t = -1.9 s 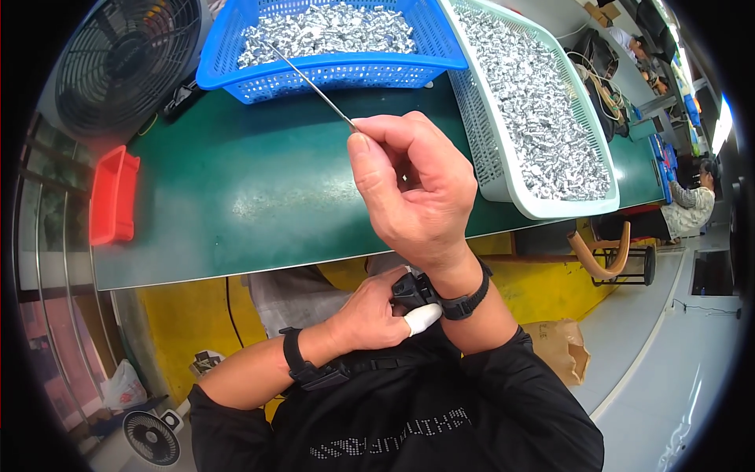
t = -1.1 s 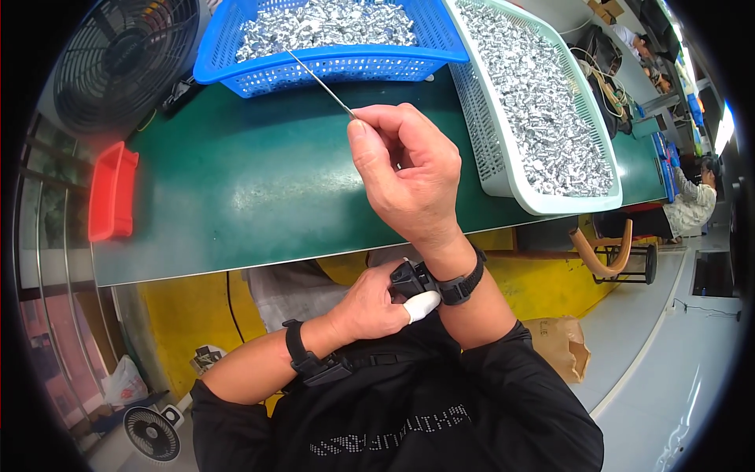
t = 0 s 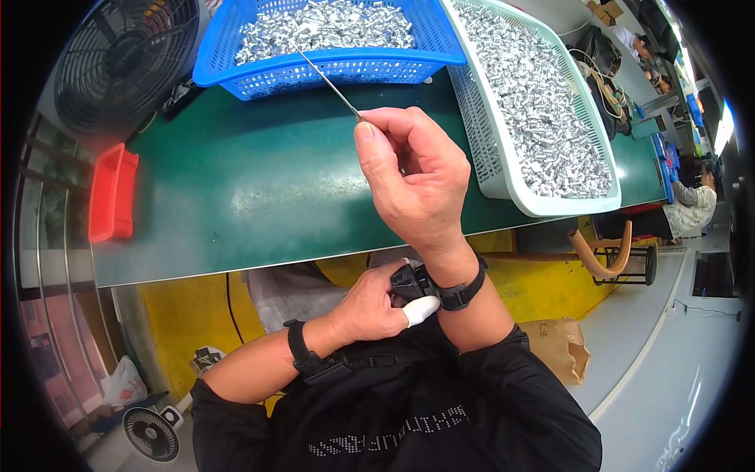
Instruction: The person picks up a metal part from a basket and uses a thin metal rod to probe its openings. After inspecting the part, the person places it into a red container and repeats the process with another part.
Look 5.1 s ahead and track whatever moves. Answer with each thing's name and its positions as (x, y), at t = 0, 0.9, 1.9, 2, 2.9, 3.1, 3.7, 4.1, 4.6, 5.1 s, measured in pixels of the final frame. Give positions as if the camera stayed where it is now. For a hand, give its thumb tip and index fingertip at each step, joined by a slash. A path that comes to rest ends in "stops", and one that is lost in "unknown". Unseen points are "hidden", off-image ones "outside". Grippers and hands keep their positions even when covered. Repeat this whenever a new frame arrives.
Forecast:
thin metal rod: (333, 86) (372, 77) (372, 109) (374, 109) (357, 140) (356, 141) (339, 183) (326, 187) (320, 195) (329, 196)
small silver metal part: hidden hidden hidden hidden (278, 171) (281, 171) (274, 176) (270, 172) (274, 176) (301, 188)
left hand: (435, 308)/(426, 283) (357, 269)/(368, 250) (266, 192)/(287, 175) (267, 191)/(287, 173) (278, 183)/(277, 160) (276, 185)/(275, 159) (267, 188)/(274, 169) (260, 182)/(266, 166) (262, 187)/(273, 175) (285, 190)/(298, 182)
right hand: (367, 135)/(364, 122) (393, 109)/(385, 111) (401, 148)/(389, 152) (402, 149)/(390, 152) (384, 172)/(381, 173) (383, 172)/(381, 173) (387, 204)/(382, 198) (372, 215)/(367, 206) (363, 217)/(359, 212) (361, 210)/(358, 206)

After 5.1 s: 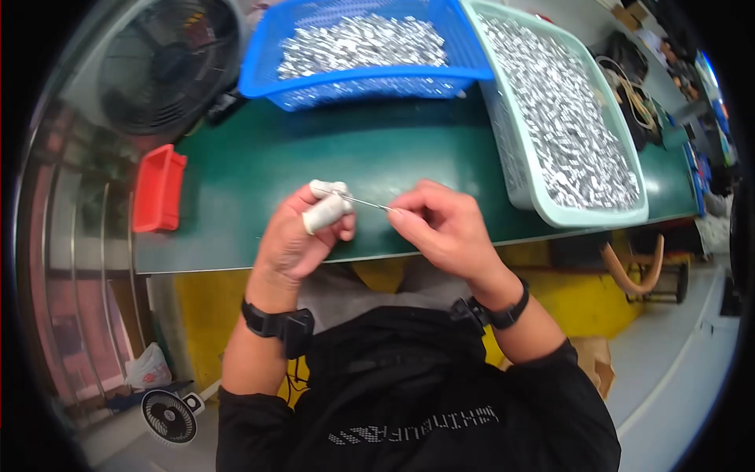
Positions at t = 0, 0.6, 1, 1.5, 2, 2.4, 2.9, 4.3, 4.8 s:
thin metal rod: (372, 205) (386, 206) (388, 209) (373, 203) (378, 209) (380, 211) (384, 208) (372, 219) (370, 222)
small silver metal part: (346, 197) (336, 192) (331, 189) (324, 186) (330, 194) (332, 195) hidden (316, 192) (329, 199)
left hand: (332, 198)/(343, 191) (355, 195)/(358, 194) (359, 200)/(363, 201) (310, 188)/(324, 188) (314, 187)/(339, 194) (315, 186)/(343, 196) (348, 193)/(362, 199) (304, 196)/(318, 183) (313, 202)/(330, 191)
right hand: (400, 219)/(398, 216) (409, 221)/(409, 215) (412, 224)/(412, 219) (414, 229)/(413, 227) (409, 229)/(407, 228) (411, 230)/(409, 230) (409, 226)/(409, 228) (412, 244)/(413, 242) (404, 243)/(407, 243)

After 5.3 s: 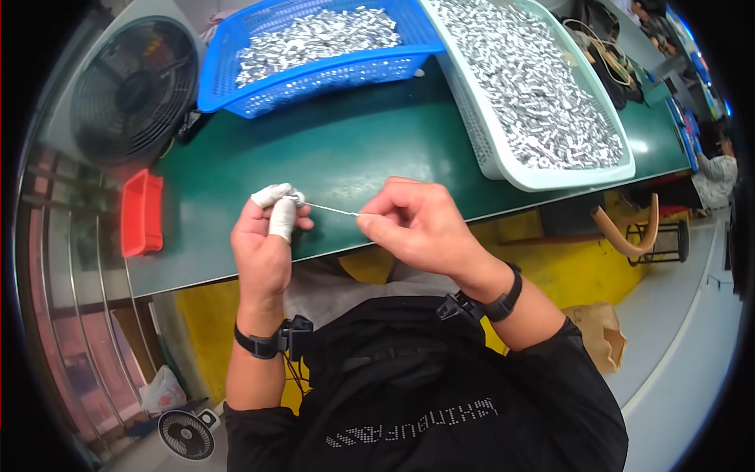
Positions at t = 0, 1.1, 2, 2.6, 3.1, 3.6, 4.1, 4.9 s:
thin metal rod: (333, 210) (332, 208) (355, 184) (347, 186) (346, 190) (348, 192) (347, 192) hidden
left hand: (284, 202)/(292, 189) (294, 209)/(296, 195) (285, 214)/(282, 207) (271, 206)/(283, 189) (303, 219)/(294, 197) (293, 212)/(288, 190) stops
right hand: (365, 220)/(366, 224) (369, 215)/(371, 220) (391, 199)/(394, 198) (385, 203)/(389, 204) stops

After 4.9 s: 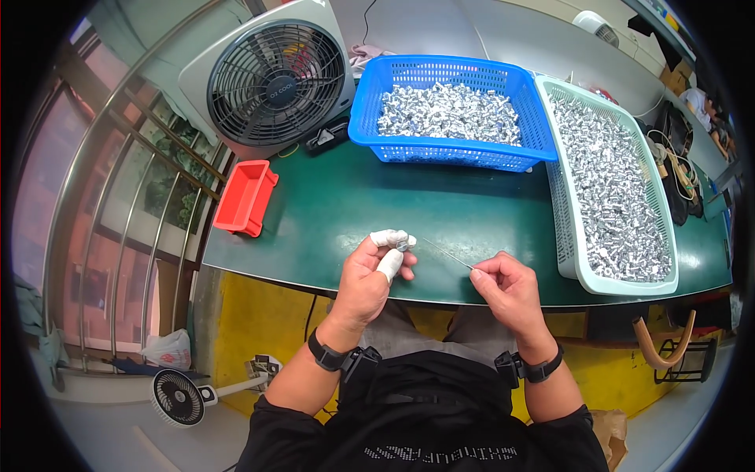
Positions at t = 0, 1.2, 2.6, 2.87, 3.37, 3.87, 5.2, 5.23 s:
thin metal rod: hidden (443, 264) (454, 260) (457, 260) (459, 261) (459, 262) stops
small silver metal part: hidden hidden (422, 233) (423, 235) (424, 236) (426, 237) (443, 252) (444, 253)
left hand: (398, 257)/(403, 240) (577, 205)/(583, 193) (412, 240)/(424, 237) (414, 241)/(427, 238) (411, 237)/(427, 239) (412, 239)/(429, 240) (436, 250)/(440, 248) (438, 252)/(440, 251)

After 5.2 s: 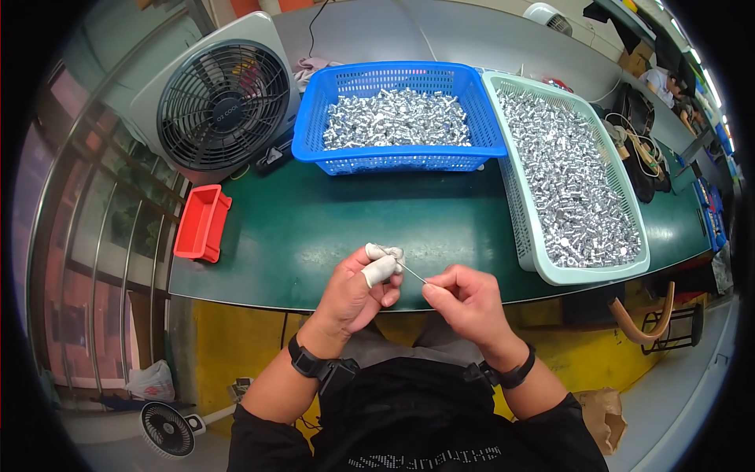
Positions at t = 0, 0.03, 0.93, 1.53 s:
small silver metal part: (396, 260) (397, 261) (377, 260) (363, 258)
left hand: (389, 258)/(393, 256) (390, 260)/(393, 259) (352, 247)/(357, 242) (354, 252)/(373, 260)
right hand: (431, 287)/(437, 285) (431, 290)/(437, 288) (445, 291)/(443, 290) (426, 300)/(425, 297)

